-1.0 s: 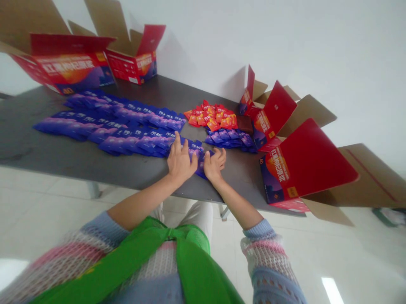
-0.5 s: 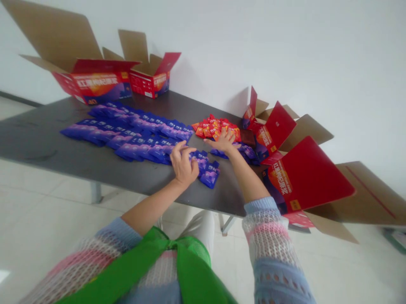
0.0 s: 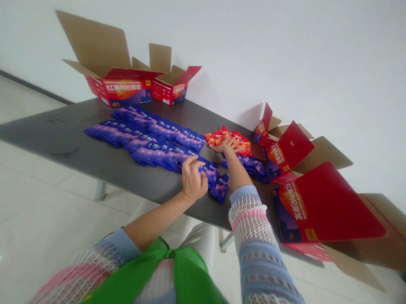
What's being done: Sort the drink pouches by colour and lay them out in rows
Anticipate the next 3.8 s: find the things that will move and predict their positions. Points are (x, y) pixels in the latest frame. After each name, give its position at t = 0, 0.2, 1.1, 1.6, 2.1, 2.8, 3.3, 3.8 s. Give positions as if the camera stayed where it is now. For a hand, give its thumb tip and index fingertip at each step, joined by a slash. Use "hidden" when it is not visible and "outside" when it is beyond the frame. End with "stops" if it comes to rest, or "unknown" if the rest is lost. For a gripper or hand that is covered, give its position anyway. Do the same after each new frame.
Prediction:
bunch of blue drink pouches: hidden hidden hidden hidden (261, 169) (219, 147) (220, 152) (221, 156)
left hand: (202, 173)/(203, 163) (203, 172)/(201, 161) (209, 174)/(206, 162) (207, 176)/(207, 165) (212, 170)/(214, 168) (221, 145)/(217, 140) unknown

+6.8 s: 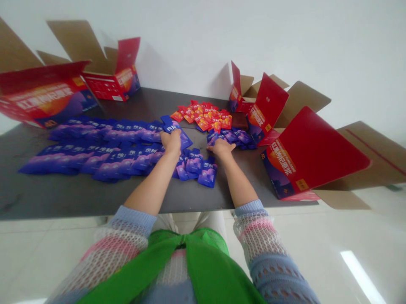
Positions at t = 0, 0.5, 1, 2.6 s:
bunch of blue drink pouches: (176, 133) (191, 139) (185, 139) (202, 132)
left hand: (178, 131)/(173, 129) (185, 121)/(191, 130) (192, 135)/(187, 135) (208, 144)/(200, 126)
right hand: (209, 147)/(216, 145) (196, 134)/(199, 145) (228, 132)/(232, 132) (201, 144)/(206, 130)

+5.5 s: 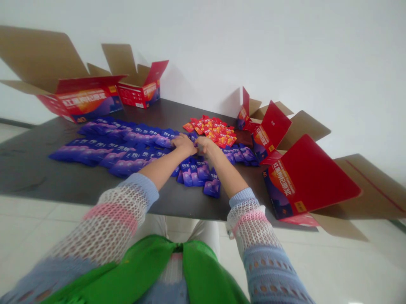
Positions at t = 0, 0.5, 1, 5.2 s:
bunch of blue drink pouches: (193, 142) (195, 143) (198, 146) (199, 149)
left hand: (199, 150)/(183, 134) (202, 151)/(201, 140) (197, 136)/(184, 131) (190, 127)/(194, 131)

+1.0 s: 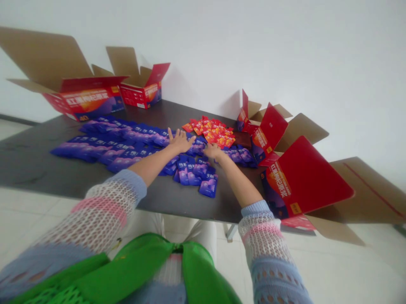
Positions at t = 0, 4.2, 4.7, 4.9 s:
blue drink pouch: hidden (225, 119) (213, 139) (208, 150)
left hand: (195, 136)/(183, 132) (188, 127)/(192, 131) unknown
right hand: (199, 145)/(200, 142) (226, 119)/(226, 123) (201, 146)/(205, 150) (205, 157)/(206, 162)

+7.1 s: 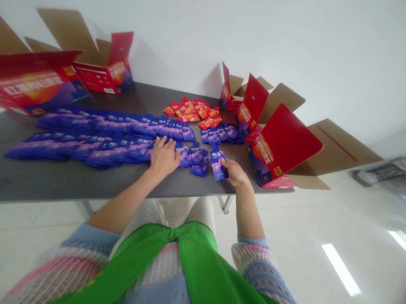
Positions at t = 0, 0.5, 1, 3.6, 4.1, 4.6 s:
blue drink pouch: (218, 164) (217, 163) (220, 159) (190, 162) stops
handful of blue drink pouches: hidden hidden hidden (188, 127) (194, 135) (201, 130)
left hand: (180, 149)/(178, 141) (194, 163)/(196, 154) (194, 164)/(190, 152) (192, 128)/(184, 118) (198, 137)/(195, 131) (197, 129)/(195, 128)
right hand: (217, 157)/(217, 162) (215, 156)/(215, 161) (218, 151)/(218, 157) (213, 135)/(223, 136) (213, 140)/(226, 138) unknown

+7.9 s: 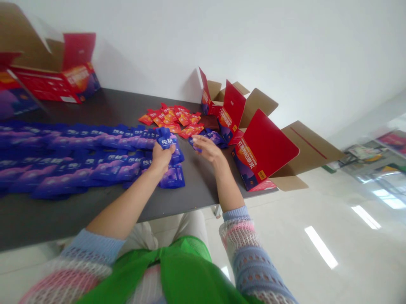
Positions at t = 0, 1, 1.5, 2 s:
handful of blue drink pouches: (169, 146) (168, 147) (171, 150) (163, 140)
left hand: (176, 147)/(169, 142) (173, 147)/(169, 144) (172, 143)/(168, 141) (167, 142)/(157, 134)
right hand: (191, 141)/(192, 139) (214, 133)/(208, 138) (179, 149)/(183, 158) (197, 144)/(205, 144)

